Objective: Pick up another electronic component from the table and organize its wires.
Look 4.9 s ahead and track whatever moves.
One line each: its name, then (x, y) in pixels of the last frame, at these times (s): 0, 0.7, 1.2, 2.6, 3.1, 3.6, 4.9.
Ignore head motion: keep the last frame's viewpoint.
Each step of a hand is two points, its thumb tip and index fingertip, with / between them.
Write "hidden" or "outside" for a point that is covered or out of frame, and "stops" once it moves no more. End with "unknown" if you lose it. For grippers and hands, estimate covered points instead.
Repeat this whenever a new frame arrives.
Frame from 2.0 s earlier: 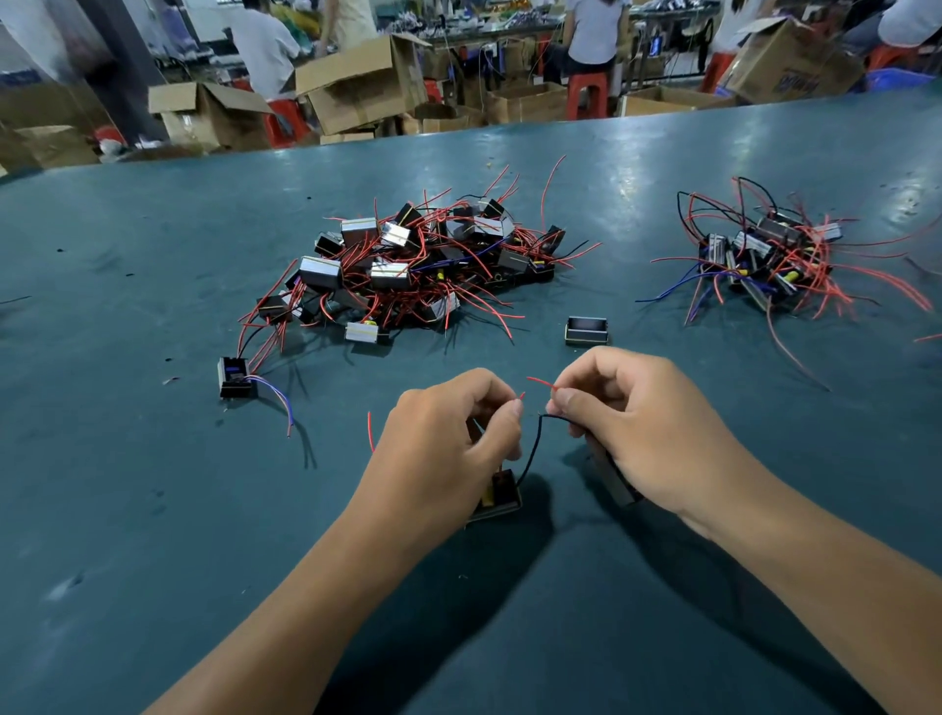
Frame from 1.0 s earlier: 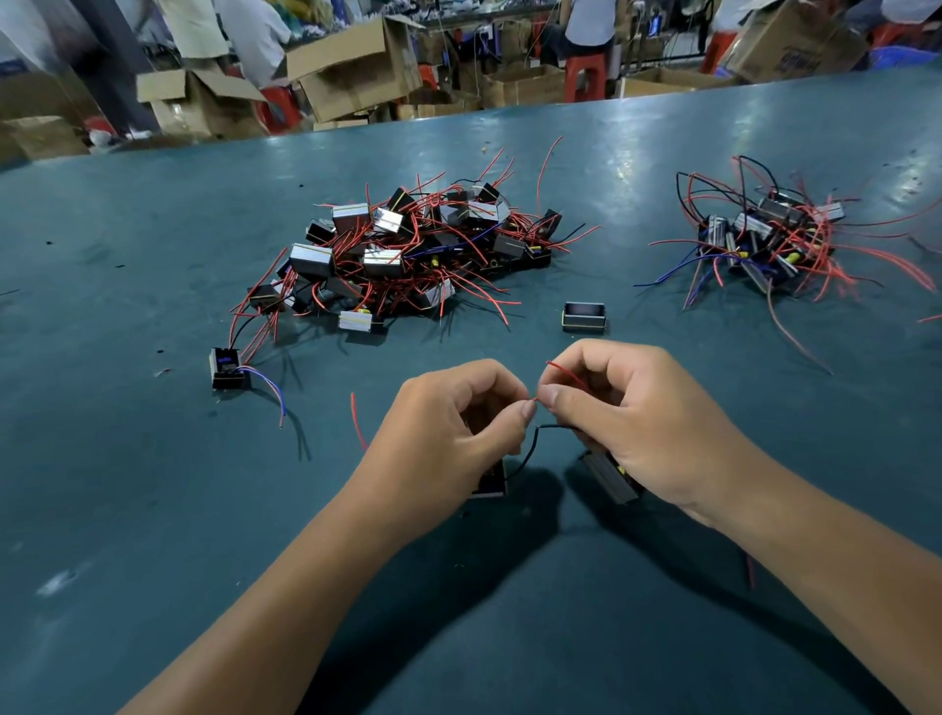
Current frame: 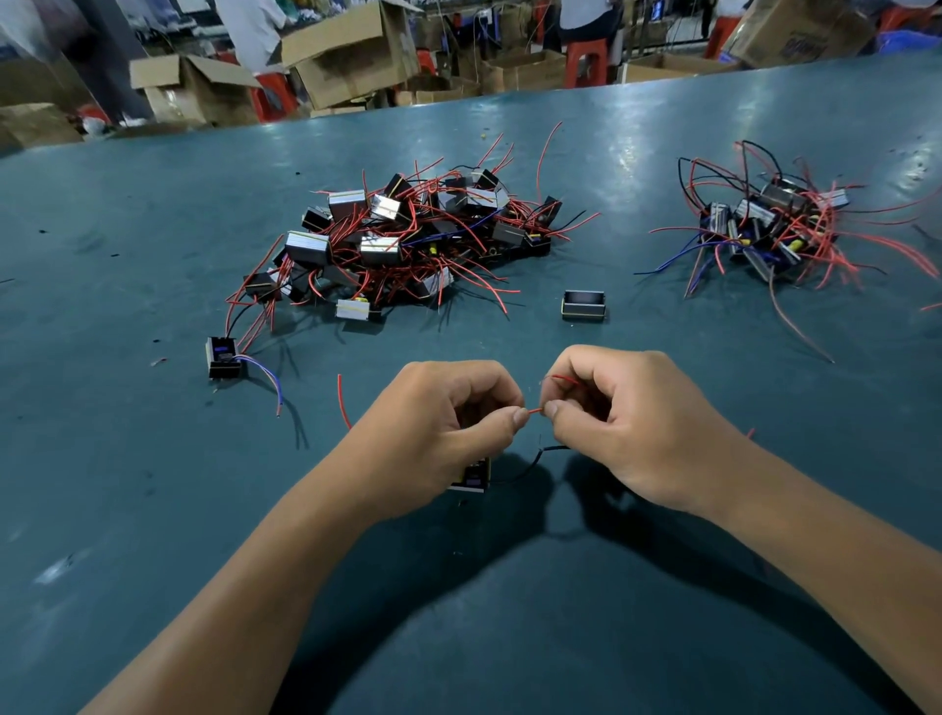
left hand: (521, 414)/(509, 433) (512, 402)/(509, 425) (518, 395)/(518, 424) (528, 403)/(515, 425) (537, 402)/(531, 417) (526, 401)/(523, 412) (527, 389)/(524, 395)
right hand: (546, 410)/(551, 419) (546, 411)/(542, 396) (545, 421)/(549, 414) (548, 413)/(566, 422) (556, 416)/(561, 420) (578, 407)/(578, 415) (546, 401)/(556, 418)

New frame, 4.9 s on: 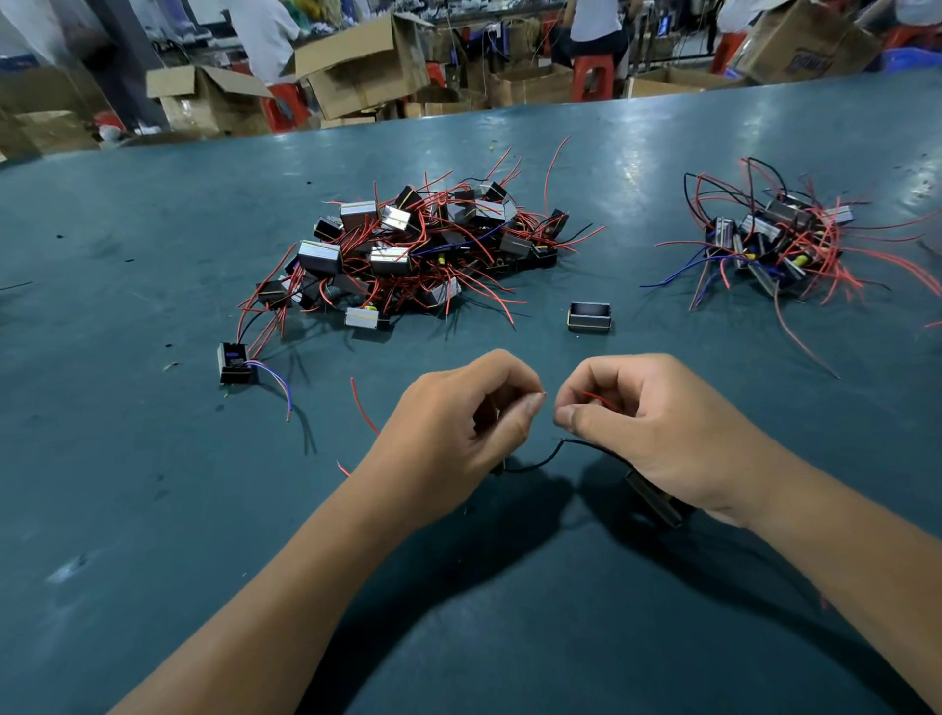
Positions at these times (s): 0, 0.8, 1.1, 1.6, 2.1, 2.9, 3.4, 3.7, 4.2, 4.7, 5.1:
black module with red and black wires: (659, 498) (656, 497) hidden hidden hidden (640, 501) (629, 507) (627, 507) (628, 505) (632, 499) (627, 495)
left hand: (533, 399)/(530, 405) (552, 415)/(546, 415) (545, 415)/(536, 420) (544, 418)/(532, 435) (523, 415)/(513, 429) (544, 400)/(538, 411) (550, 396)/(543, 408) (552, 403)/(530, 401) (558, 409)/(529, 406) (554, 414)/(528, 408) (552, 410)/(544, 410)
right hand: (551, 411)/(561, 428) (565, 410)/(574, 425) (561, 416)/(576, 430) (561, 424)/(574, 433) (573, 422)/(582, 431) (571, 377)/(563, 388) (562, 388)/(551, 395) (557, 391)/(548, 399) (548, 392)/(545, 410) (546, 398)/(544, 410) (551, 390)/(552, 405)

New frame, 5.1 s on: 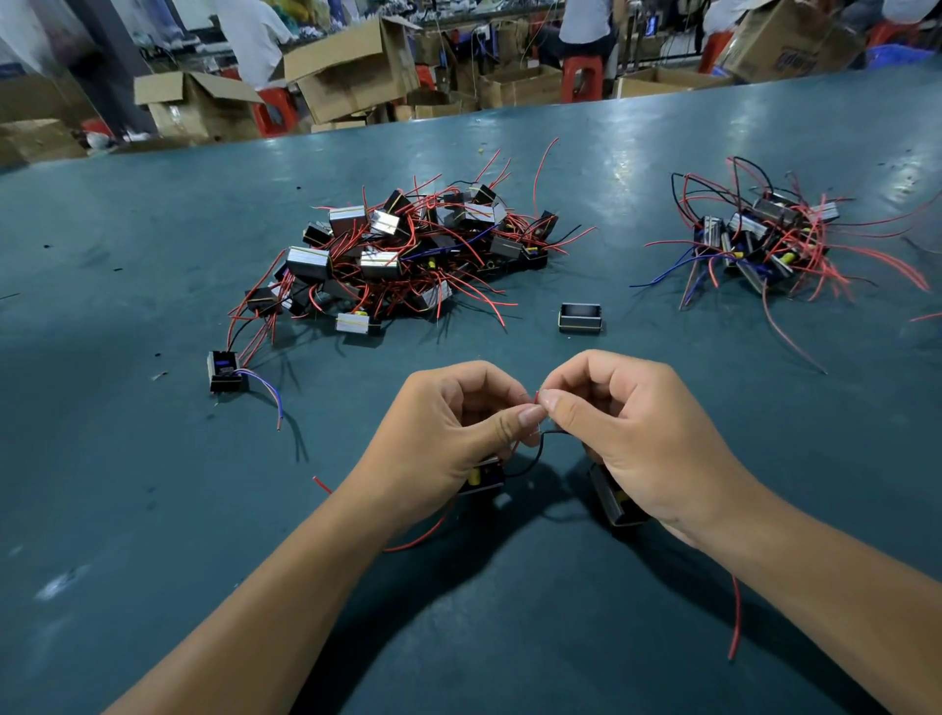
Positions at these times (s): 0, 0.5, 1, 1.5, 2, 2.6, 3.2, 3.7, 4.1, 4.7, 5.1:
left hand: (541, 413)/(534, 413) (536, 408)/(517, 405) (535, 406)/(529, 409) (537, 406)/(527, 417) (536, 409)/(533, 417) (534, 411)/(533, 410) (530, 408)/(540, 406) (530, 405)/(536, 405) (530, 404)/(533, 405) (535, 403)/(532, 406) (540, 408)/(521, 389)

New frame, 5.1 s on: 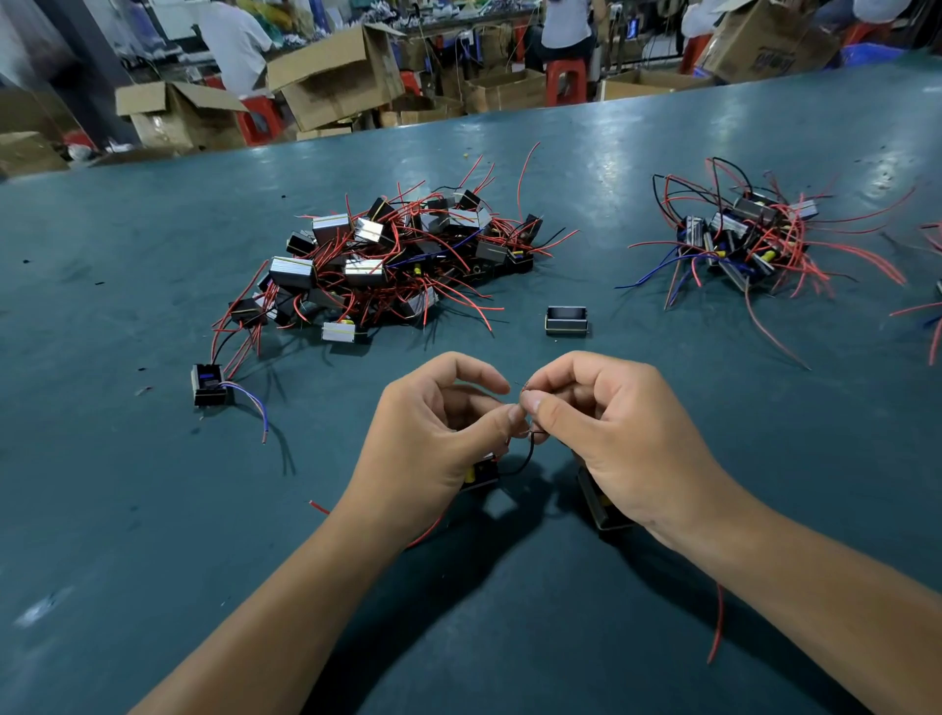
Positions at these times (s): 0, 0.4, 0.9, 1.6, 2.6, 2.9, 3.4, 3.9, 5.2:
left hand: (524, 412)/(506, 394) (513, 402)/(519, 389) (511, 391)/(508, 399) (498, 404)/(494, 435) (505, 403)/(496, 405) (506, 405)/(495, 425) (501, 414)/(492, 441) (495, 412)/(501, 398) (510, 402)/(501, 432)
right hand: (525, 396)/(522, 402) (522, 398)/(523, 406) (515, 402)/(522, 415) (514, 422)/(521, 435) (516, 432)/(516, 439) (514, 427)/(521, 438) (511, 431)/(521, 442) (521, 423)/(521, 432) (515, 419)/(526, 434)

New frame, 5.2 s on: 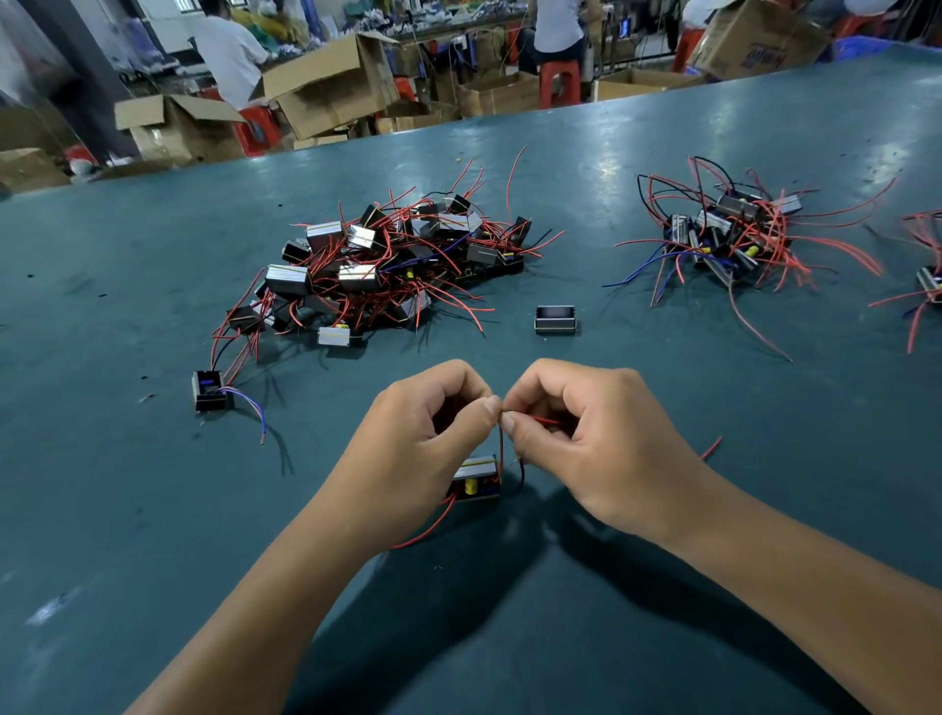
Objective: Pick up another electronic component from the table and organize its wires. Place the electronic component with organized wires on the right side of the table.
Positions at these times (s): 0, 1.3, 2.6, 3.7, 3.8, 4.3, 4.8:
black module with red and black wires: (474, 479) (472, 477) (445, 438) (511, 466) (524, 463) (567, 410) (683, 230)
black module with red and black wires: hidden hidden (584, 428) (539, 449) (543, 448) (585, 394) (694, 220)
left hand: (496, 400)/(489, 429) (485, 405)/(492, 425) (481, 427)/(476, 394) (504, 451)/(492, 464) (509, 450)/(497, 463) (513, 428)/(496, 461) (494, 406)/(481, 438)
right hand: (502, 416)/(512, 430) (512, 403)/(516, 416) (585, 353)/(574, 339) (492, 481)/(540, 422) (507, 475)/(544, 422) (552, 421)/(584, 384) (668, 245)/(723, 197)

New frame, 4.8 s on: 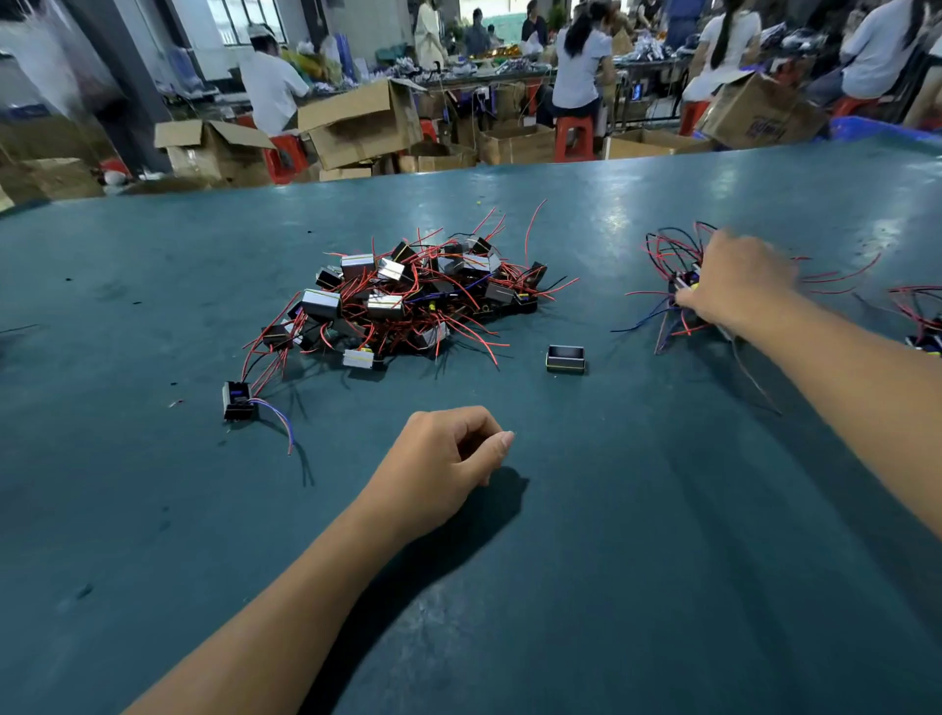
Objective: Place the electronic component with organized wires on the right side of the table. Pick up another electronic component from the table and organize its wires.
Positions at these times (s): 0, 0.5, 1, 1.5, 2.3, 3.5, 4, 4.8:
black module with blue and red wires: hidden hidden hidden hidden (405, 282) (443, 444) (447, 427) (449, 436)
black module with yellow part and red wires: hidden hidden hidden hidden (419, 268) (565, 399) (579, 426) (579, 426)
left hand: (507, 432)/(493, 461) (509, 432)/(492, 462) (456, 407)/(442, 423) (436, 379)/(426, 404) (392, 334)/(409, 360) (444, 429)/(440, 435) (446, 410)/(420, 419) (436, 427)/(444, 430)
right hand: (672, 297)/(723, 259) (655, 283)/(688, 271) (428, 311)/(434, 298) (402, 305)/(407, 277) (428, 296)/(427, 265) (576, 416)/(588, 393) (569, 395)/(582, 378) (452, 463)/(444, 386)

